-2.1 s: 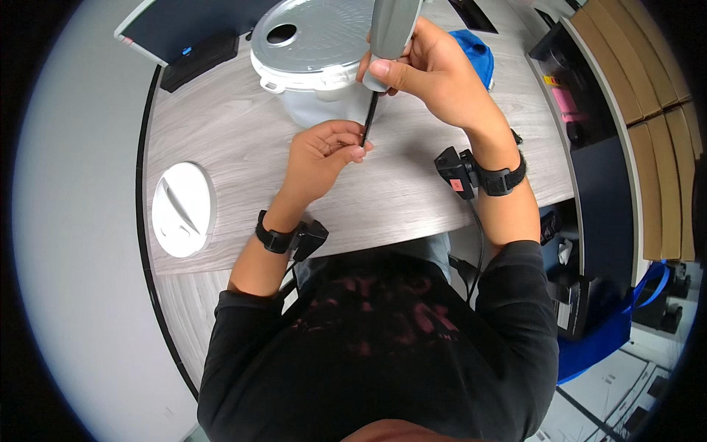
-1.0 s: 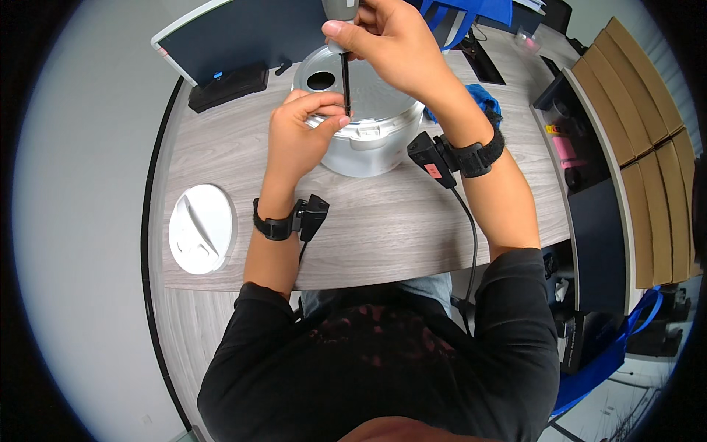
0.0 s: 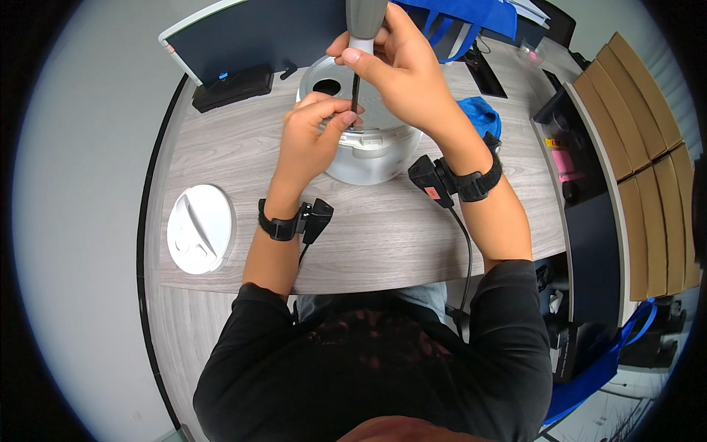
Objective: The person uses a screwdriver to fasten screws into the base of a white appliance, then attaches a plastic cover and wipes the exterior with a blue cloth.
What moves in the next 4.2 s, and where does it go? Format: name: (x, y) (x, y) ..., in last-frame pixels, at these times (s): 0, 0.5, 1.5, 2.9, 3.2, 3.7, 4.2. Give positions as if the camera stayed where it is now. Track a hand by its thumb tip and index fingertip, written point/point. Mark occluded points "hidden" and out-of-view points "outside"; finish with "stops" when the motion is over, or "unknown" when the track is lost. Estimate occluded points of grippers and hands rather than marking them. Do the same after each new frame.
gray-handled screwdriver: (362, 40) (352, 41) (350, 43) (355, 45) (353, 42) (376, 108) (406, 104)
left hand: (356, 114)/(357, 112) (357, 114)/(354, 110) (357, 118)/(364, 99) (354, 113)/(357, 113) (356, 117)/(359, 108) (319, 137)/(316, 96) (344, 160)/(329, 122)
right hand: (336, 57)/(347, 18) (320, 64)/(332, 34) (329, 69)/(337, 35) (332, 66)/(335, 34) (329, 60)/(332, 28) (361, 125)/(365, 105) (392, 120)/(392, 106)

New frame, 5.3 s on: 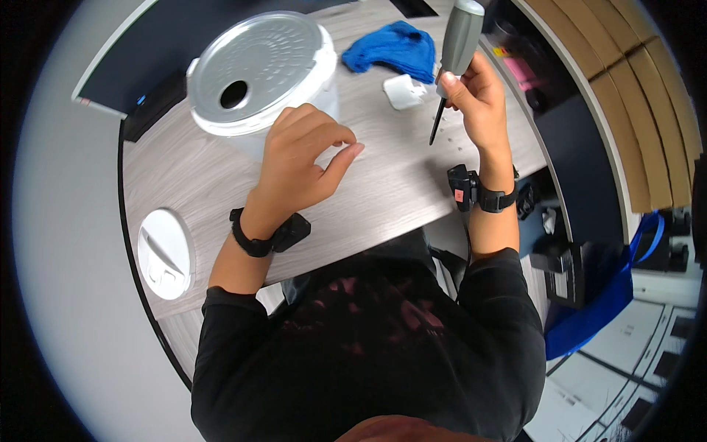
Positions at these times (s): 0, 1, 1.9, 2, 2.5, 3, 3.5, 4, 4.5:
gray-handled screwdriver: (454, 66) (507, 127) (389, 67) (376, 70) (356, 84) (294, 64) (206, 17) stops
small metal screw: hidden hidden (349, 155) (345, 157) (338, 167) (313, 156) (246, 105) (254, 110) hidden
left hand: (353, 147)/(346, 143) (451, 149)/(449, 144) (347, 160)/(346, 146) (343, 163)/(342, 147) (334, 171)/(337, 153) (306, 161)/(312, 139) (248, 109)/(246, 85) stops
right hand: (436, 74)/(438, 57) (497, 123)/(499, 120) (372, 67)/(371, 56) (361, 70)/(359, 52) (340, 87)/(332, 61) (276, 71)/(263, 45) (190, 36)/(181, 8) (194, 36)/(189, 10) (192, 41)/(194, 14)

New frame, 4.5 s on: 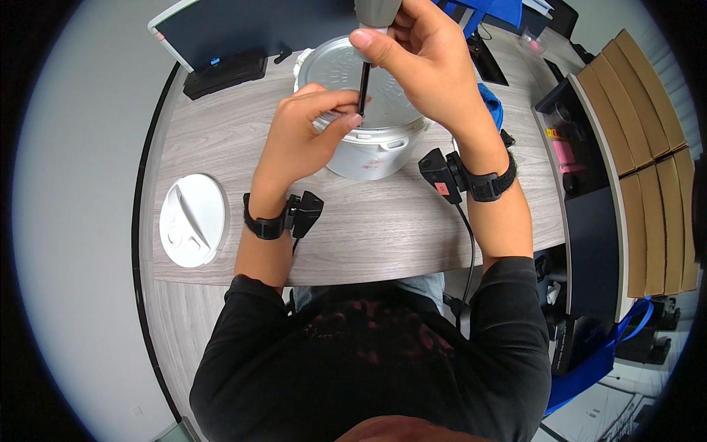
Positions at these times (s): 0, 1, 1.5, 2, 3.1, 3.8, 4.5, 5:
gray-handled screwdriver: (373, 29) (366, 33) (366, 34) (354, 34) (367, 46) (389, 18) (399, 106) (428, 105)
left hand: (358, 120)/(363, 100) (368, 114)/(367, 103) (364, 113)/(368, 106) (360, 107)/(365, 107) (360, 108)/(363, 111) (347, 104)/(363, 87) (326, 133)/(317, 96) (388, 157)/(359, 121)
right hand: (354, 38)/(358, 12) (328, 57)/(358, 15) (341, 51)/(345, 16) (340, 49)/(342, 25) (336, 71)/(351, 45) (352, 34)/(363, 25) (383, 134)/(390, 117) (410, 129)/(413, 114)

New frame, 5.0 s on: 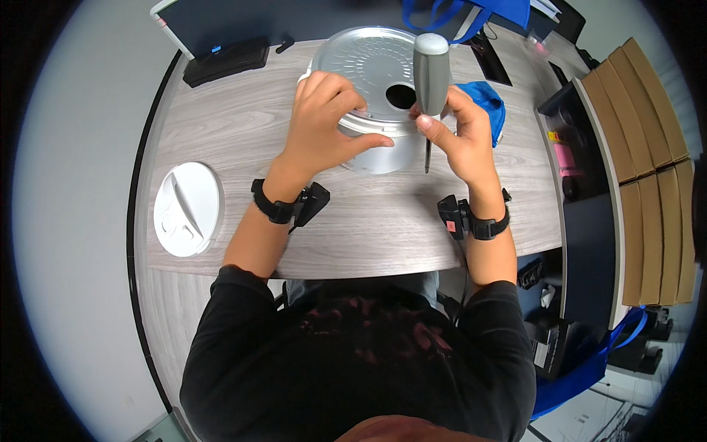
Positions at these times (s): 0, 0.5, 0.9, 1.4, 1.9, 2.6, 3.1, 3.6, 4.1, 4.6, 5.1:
gray-handled screwdriver: (431, 99) (517, 149) (539, 204) (536, 205) (519, 169) (466, 125) (458, 127) (421, 50) (398, 16) (398, 22) (396, 26)
small metal screw: hidden hidden hidden hidden hidden (394, 184) (391, 187) (384, 133) (372, 110) stops
left hand: (388, 151)/(360, 113) (422, 180)/(423, 174) (480, 204)/(484, 196) (484, 198)/(485, 195) (451, 189)/(453, 183) (392, 188)/(397, 177) (389, 188)/(395, 174) (379, 133)/(389, 115) (369, 111)/(373, 91) (367, 115)/(374, 96) (380, 110)/(379, 96)
right hand: (411, 123)/(415, 109) (500, 154)/(502, 145) (530, 199)/(528, 201) (529, 202)/(524, 202) (511, 166)/(503, 163) (456, 126)/(448, 119) (447, 129)/(439, 117) (413, 31)/(409, 24) (375, 13)/(375, 6) (378, 22)/(375, 9) (369, 29)/(378, 14)

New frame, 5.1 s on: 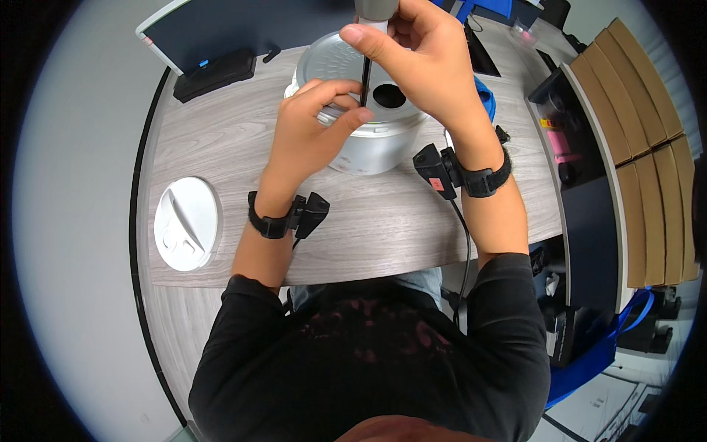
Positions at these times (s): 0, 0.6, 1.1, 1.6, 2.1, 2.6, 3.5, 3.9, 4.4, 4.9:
gray-handled screwdriver: (373, 28) (373, 30) (364, 29) (367, 33) (372, 36) (373, 34) (366, 34) (406, 39) (400, 99) (425, 96)
left hand: (366, 112)/(364, 98) (370, 108)/(372, 100) (363, 108)/(367, 102) (365, 105)/(364, 102) (368, 106)/(369, 101) (363, 100)/(371, 101) (357, 97)/(372, 99) (335, 99)/(341, 74) (313, 127)/(320, 88) (352, 157)/(349, 115)
right hand: (346, 33)/(354, 17) (354, 50)/(354, 17) (338, 43)/(338, 17) (320, 57)/(339, 24) (337, 56)/(347, 13) (346, 54)/(360, 8) (347, 49)/(354, 17) (382, 44)/(384, 28) (383, 119)/(383, 103) (407, 115)/(403, 93)

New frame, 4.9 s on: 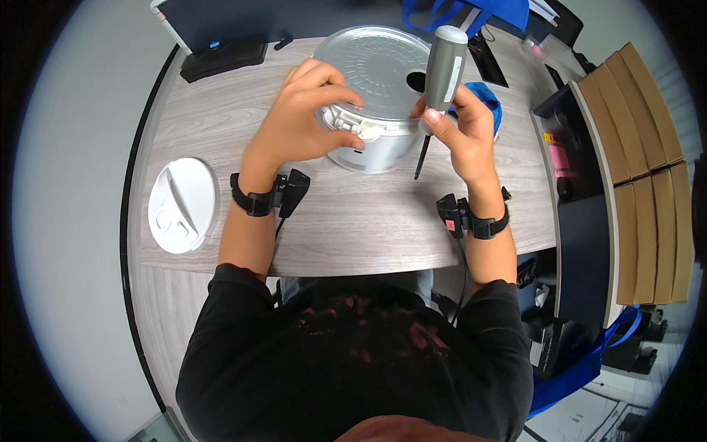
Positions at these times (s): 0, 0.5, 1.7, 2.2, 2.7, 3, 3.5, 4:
gray-handled screwdriver: (439, 97) (455, 95) (527, 186) (514, 161) (458, 122) (446, 118) (430, 109) (421, 24)
small metal screw: hidden hidden hidden hidden (382, 183) (378, 181) (381, 187) (379, 118)
left hand: (358, 151)/(360, 108) (396, 147)/(388, 113) (475, 185)/(477, 184) (433, 187)/(437, 181) (381, 189)/(384, 170) (379, 188)/(385, 168) (384, 192)/(394, 175) (379, 126)/(397, 96)
right hand: (420, 114)/(416, 92) (441, 104)/(434, 93) (523, 182)/(519, 177) (508, 156)/(501, 148) (453, 118)/(441, 104) (437, 113)/(427, 100) (420, 110)/(406, 86) (410, 13)/outside

